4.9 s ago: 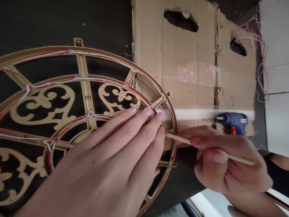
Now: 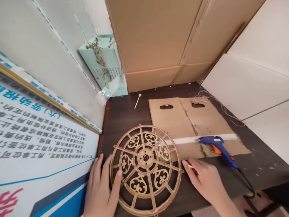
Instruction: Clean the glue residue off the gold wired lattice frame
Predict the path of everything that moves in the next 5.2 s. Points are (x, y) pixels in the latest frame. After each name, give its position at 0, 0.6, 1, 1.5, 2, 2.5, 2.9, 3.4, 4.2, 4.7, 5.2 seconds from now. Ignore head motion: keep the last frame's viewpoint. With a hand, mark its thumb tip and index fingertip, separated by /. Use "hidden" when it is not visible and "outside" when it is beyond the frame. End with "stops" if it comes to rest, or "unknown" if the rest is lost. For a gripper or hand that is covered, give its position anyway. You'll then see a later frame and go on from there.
left hand: (116, 173)/(111, 157) (120, 172)/(113, 154) (120, 171)/(115, 153) (121, 171)/(115, 153) (125, 180)/(120, 159) (141, 197)/(139, 169) (138, 193)/(135, 166) (123, 184)/(125, 160) (123, 179)/(122, 154) stops

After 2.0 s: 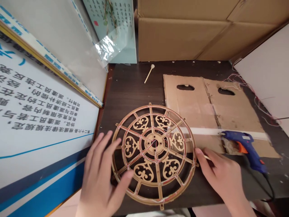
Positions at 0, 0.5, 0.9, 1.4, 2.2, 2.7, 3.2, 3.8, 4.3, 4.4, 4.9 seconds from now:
plain thin wooden stick: (207, 157) (207, 157) (207, 158) (207, 158) (207, 158) (207, 158) (207, 158) (207, 157) (209, 158) (214, 160) (228, 152)
left hand: (127, 165)/(122, 141) (144, 184)/(144, 154) (142, 180)/(141, 151) (124, 168)/(128, 143) (124, 162)/(125, 135) (124, 163)/(126, 136) (124, 164)/(127, 136) (126, 159)/(128, 134) (126, 160)/(129, 134) (126, 160)/(129, 134) (126, 161)/(128, 136)
right hand: (197, 152)/(202, 161) (197, 152)/(201, 160) (197, 152)/(202, 161) (198, 153)/(202, 160) (197, 152)/(201, 159) (198, 152)/(202, 160) (197, 152)/(202, 160) (197, 151)/(204, 163) (200, 150)/(206, 165) (205, 150)/(209, 165) (230, 146)/(209, 147)

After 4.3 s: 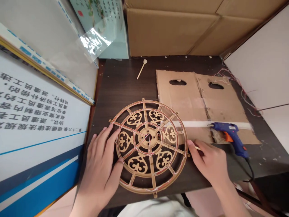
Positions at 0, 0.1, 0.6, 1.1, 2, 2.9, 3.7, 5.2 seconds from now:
plain thin wooden stick: (198, 148) (203, 149) (213, 141) (205, 139) (200, 139) (199, 139) stops
left hand: (119, 155)/(121, 130) (120, 155)/(121, 130) (119, 156)/(120, 132) (180, 153)/(179, 136) (184, 148)/(183, 134) (182, 148)/(183, 135) (182, 148)/(183, 135) (182, 147)/(181, 133)
right hand: (190, 142)/(196, 155) (194, 141)/(198, 154) (215, 135)/(198, 138) (199, 137)/(192, 135) (196, 138)/(190, 136) (195, 137)/(189, 137) (194, 137)/(189, 136) (193, 139)/(187, 137)

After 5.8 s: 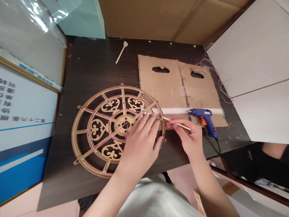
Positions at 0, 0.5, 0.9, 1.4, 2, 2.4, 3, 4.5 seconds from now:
right hand: (173, 124)/(168, 125) (173, 127)/(167, 122) (172, 126)/(165, 125) (170, 125)/(166, 126) (168, 124)/(165, 125) (167, 123)/(166, 127) (167, 124)/(164, 126) (176, 125)/(174, 126)

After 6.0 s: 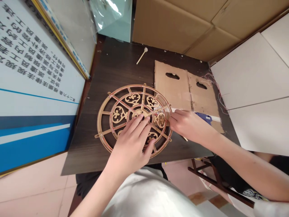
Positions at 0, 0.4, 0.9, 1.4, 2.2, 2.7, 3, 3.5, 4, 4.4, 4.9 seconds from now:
plain thin wooden stick: (181, 134) (181, 134) (181, 134) (181, 134) (181, 134) (181, 134) (181, 134) (181, 134) (181, 134) (176, 138) (183, 132)
left hand: (152, 137)/(152, 126) (152, 138)/(152, 126) (152, 138)/(152, 126) (151, 138)/(152, 126) (151, 138)/(153, 125) (151, 138)/(152, 126) (151, 138)/(152, 126) (152, 138)/(152, 125) (151, 137)/(151, 126) (160, 137)/(157, 125) (165, 143)/(166, 134)
right hand: (172, 121)/(174, 126) (172, 121)/(176, 126) (171, 121)/(174, 125) (172, 120)/(174, 125) (173, 119)/(173, 124) (171, 120)/(174, 125) (172, 119)/(175, 123) (188, 117)/(189, 123) (182, 127)/(184, 128) (179, 141)/(183, 145) (185, 133)/(182, 134)

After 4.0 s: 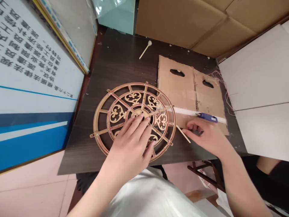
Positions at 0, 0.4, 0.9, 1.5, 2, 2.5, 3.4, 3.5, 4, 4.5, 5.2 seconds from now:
gold wired lattice frame: (140, 116) (140, 116) (138, 113) (137, 110) stops
plain thin wooden stick: (183, 134) (179, 139) (187, 133) (185, 131) (180, 133) (179, 134) (178, 134) (177, 136) stops
left hand: (153, 138)/(153, 126) (163, 138)/(160, 125) (167, 145)/(168, 135) (158, 147)/(163, 136) stops
right hand: (186, 128)/(188, 129) (182, 142)/(186, 146) (189, 135)/(186, 136) (179, 131)/(177, 133) (173, 131)/(168, 131) (172, 133)/(168, 134) (171, 131)/(168, 133) (171, 132)/(167, 134) (171, 135)/(166, 135) stops

